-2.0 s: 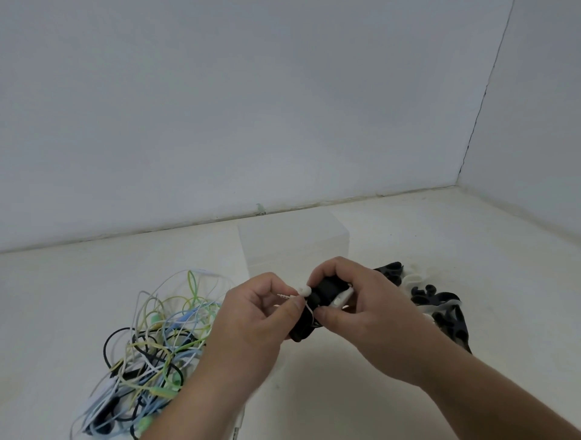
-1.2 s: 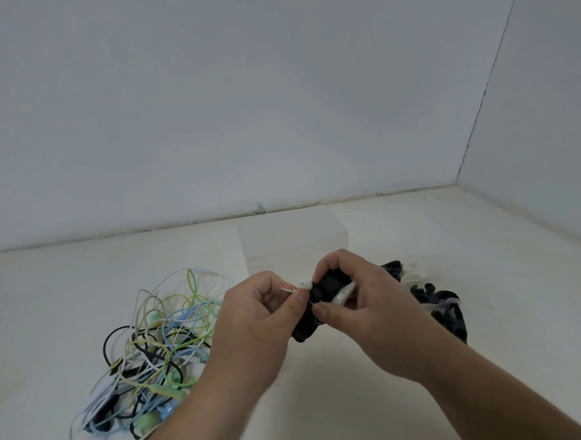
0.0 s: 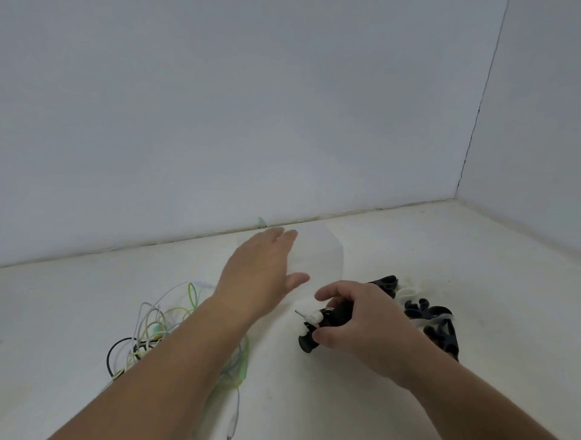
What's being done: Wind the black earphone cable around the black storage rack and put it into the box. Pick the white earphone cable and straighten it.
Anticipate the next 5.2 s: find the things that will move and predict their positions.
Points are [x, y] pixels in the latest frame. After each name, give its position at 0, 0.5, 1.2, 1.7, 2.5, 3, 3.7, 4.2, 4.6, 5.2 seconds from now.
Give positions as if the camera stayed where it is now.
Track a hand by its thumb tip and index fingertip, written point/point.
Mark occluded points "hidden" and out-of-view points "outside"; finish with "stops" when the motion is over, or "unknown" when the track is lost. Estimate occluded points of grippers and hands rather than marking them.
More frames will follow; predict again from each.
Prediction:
black storage rack wound with earphones: [327, 320] [316, 321] [312, 308] [317, 252] [262, 294] [249, 299] stops
translucent plastic box with hinged lid: [300, 257] [293, 256] [284, 259] [285, 259] [278, 257] [282, 264] stops
tangled bunch of colored earphones: [163, 340] [163, 340] [163, 340] [163, 340] [163, 340] [163, 340] [156, 409] [157, 401] [159, 412] [185, 345]
white earphone cable: [234, 417] [234, 417] [234, 417] [234, 417] [234, 417] [234, 417] [234, 417] [201, 314] [205, 299] [344, 213]
left hand: [307, 270]/[295, 227] [276, 263]/[290, 255] [270, 200]/[267, 187] [239, 222]/[248, 235] [240, 233]/[233, 242] [196, 279]/[202, 281] [173, 363]/[182, 343] [165, 334]/[174, 314] [187, 366]/[177, 335] [126, 344]/[119, 334]
right hand: [312, 334]/[313, 300] [300, 334]/[310, 321] [296, 316]/[303, 307] [307, 262]/[307, 237] [276, 273]/[275, 279] [256, 288]/[246, 297] [232, 399]/[198, 406] [224, 330]/[200, 303] [211, 291]/[202, 292] [398, 191]/[394, 183]

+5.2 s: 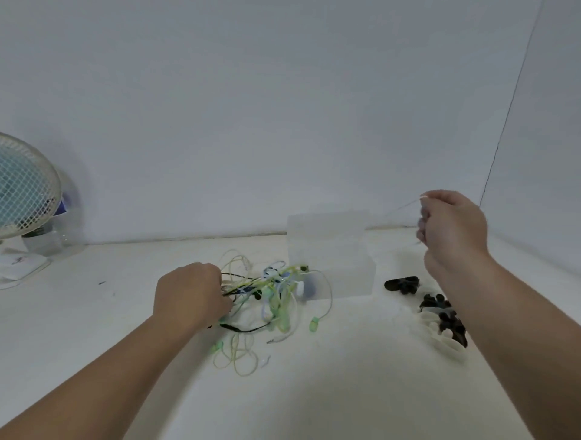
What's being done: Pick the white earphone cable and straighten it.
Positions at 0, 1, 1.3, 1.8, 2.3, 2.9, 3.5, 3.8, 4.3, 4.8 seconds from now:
tangled bunch of colored earphones: [257, 304] [234, 305] [237, 305] [254, 321] [257, 324] [252, 332] [233, 336] [235, 330] [229, 315] [236, 319]
white earphone cable: [381, 218] [363, 316] [345, 303] [355, 275] [329, 270] [333, 321] [369, 278] [333, 324] [310, 306] [343, 274]
left hand: [221, 295]/[214, 289] [308, 260]/[297, 286] [327, 275]/[316, 288] [302, 291]/[291, 294] [264, 247]/[266, 274] [309, 321]/[298, 305] [269, 312]/[272, 298] [278, 280]/[271, 292] [306, 278]/[310, 267] [309, 281]/[306, 266]
right hand: [423, 203]/[420, 197] [408, 270]/[401, 273] [342, 280]/[330, 273] [386, 259]/[397, 270] [352, 293]/[368, 297] [338, 308]/[338, 314] [428, 248]/[420, 237] [401, 296]/[391, 278] [313, 292]/[306, 288] [345, 269]/[349, 284]

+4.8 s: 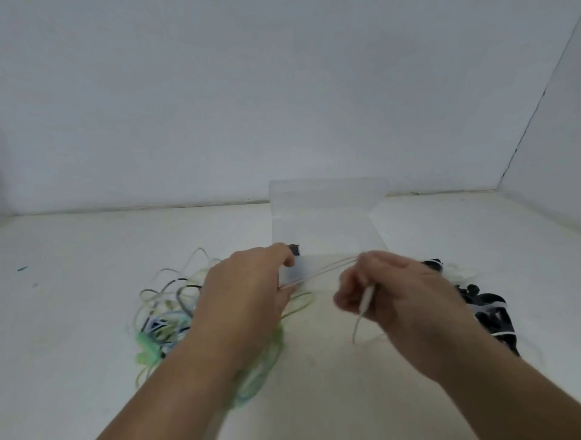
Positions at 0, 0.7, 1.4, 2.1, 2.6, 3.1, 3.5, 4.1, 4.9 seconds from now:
tangled bunch of colored earphones: [195, 328] [279, 348] [288, 336] [292, 348] [297, 350] [299, 346] [293, 342] [297, 341] [300, 325]
white earphone cable: [350, 263] [388, 242] [389, 235] [389, 237] [354, 278] [362, 265] [391, 248] [376, 245] [378, 246]
left hand: [300, 272]/[296, 250] [313, 283]/[300, 275] [274, 246]/[292, 259] [322, 292]/[321, 287] [330, 290]/[338, 283] [306, 272]/[307, 274] [283, 275]/[309, 236] [276, 291]/[276, 284] [300, 273]/[291, 245]
right hand: [357, 260]/[363, 283] [430, 215]/[436, 245] [416, 230]/[433, 255] [418, 226]/[438, 249] [331, 296]/[354, 296] [366, 290]/[378, 298] [407, 227]/[420, 249] [357, 273]/[396, 283] [383, 247]/[376, 261]

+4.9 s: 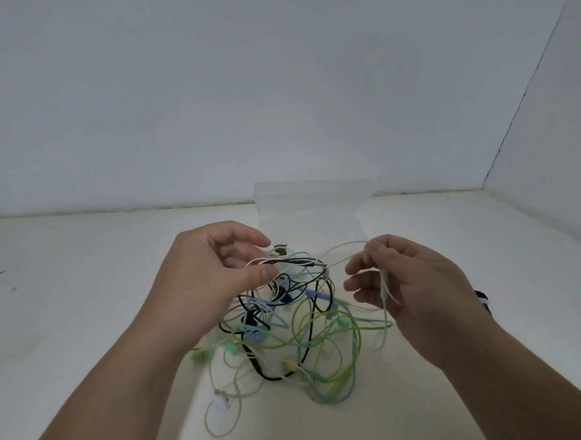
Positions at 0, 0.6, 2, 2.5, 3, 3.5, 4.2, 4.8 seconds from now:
tangled bunch of colored earphones: [283, 325] [283, 330] [276, 316] [280, 314] [280, 319] [292, 328] [300, 342] [304, 338]
white earphone cable: [361, 245] [368, 220] [344, 265] [362, 242] [368, 240] [363, 235] [359, 234] [335, 242]
left hand: [284, 272]/[274, 245] [258, 236]/[248, 234] [285, 295]/[288, 283] [288, 280]/[286, 269] [279, 241]/[264, 266] [284, 272]/[293, 263] [326, 299]/[331, 283] [310, 276]/[326, 272]
right hand: [367, 246]/[360, 260] [389, 234]/[383, 244] [336, 272]/[337, 296] [381, 235]/[378, 265] [391, 228]/[398, 252] [382, 226]/[388, 259] [372, 226]/[372, 243] [307, 303]/[354, 296]

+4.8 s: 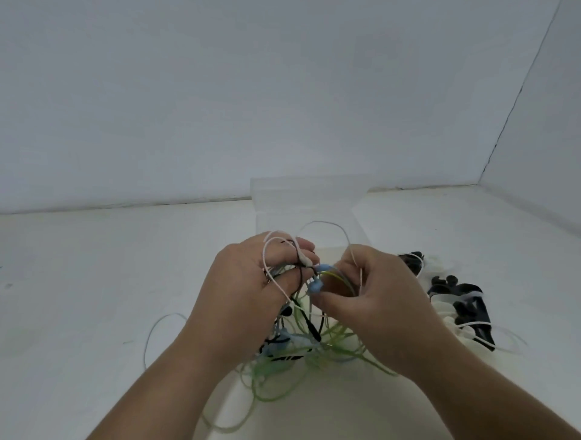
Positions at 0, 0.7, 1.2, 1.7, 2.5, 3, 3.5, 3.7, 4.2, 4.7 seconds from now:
tangled bunch of colored earphones: [300, 331] [298, 324] [300, 307] [288, 294] [283, 309] [295, 325] [293, 326] [289, 316] [294, 339] [296, 340]
white earphone cable: [331, 236] [330, 256] [339, 246] [341, 263] [342, 273] [340, 281] [341, 267] [345, 238] [325, 294] [325, 283]
left hand: [306, 270]/[322, 266] [287, 251]/[295, 249] [303, 247]/[290, 247] [224, 217]/[232, 216] [237, 218]/[247, 227] [279, 231]/[287, 248] [269, 227]/[274, 231] [220, 213]/[235, 222] [276, 233]/[278, 244] [267, 230]/[274, 243]
right hand: [304, 296]/[350, 290] [323, 289]/[366, 279] [353, 263]/[382, 272] [344, 267]/[365, 284] [326, 263]/[372, 281] [310, 274]/[356, 286] [346, 261]/[353, 275] [365, 241]/[379, 259] [297, 299]/[309, 289] [322, 266]/[326, 301]

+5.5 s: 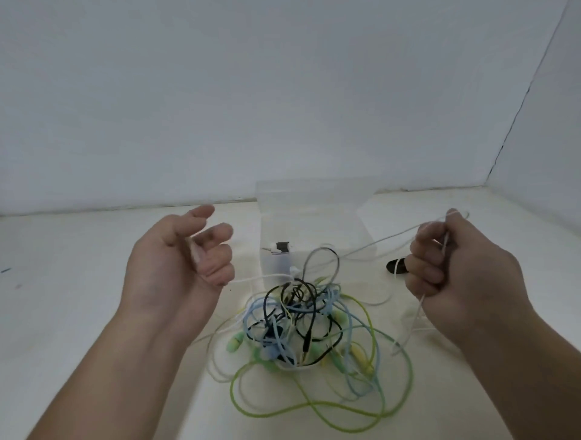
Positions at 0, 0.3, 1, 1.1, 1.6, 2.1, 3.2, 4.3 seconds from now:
tangled bunch of colored earphones: [304, 336] [305, 336] [300, 330] [301, 336] [303, 339] [306, 342] [291, 331] [280, 329]
white earphone cable: [399, 236] [393, 216] [392, 216] [391, 221] [408, 237] [391, 231] [364, 254] [381, 254]
left hand: [210, 231]/[212, 213] [266, 239]/[267, 244] [281, 278]/[289, 243] [285, 281]/[294, 249] [267, 258]/[272, 255] [309, 308]/[299, 284] [264, 285]/[278, 259] [265, 277]/[268, 283]
right hand: [442, 211]/[431, 236] [419, 207]/[411, 234] [467, 184]/[469, 239] [472, 185]/[468, 241] [476, 197]/[477, 233] [429, 206]/[439, 216] [370, 251]/[423, 260] [421, 228]/[466, 250]

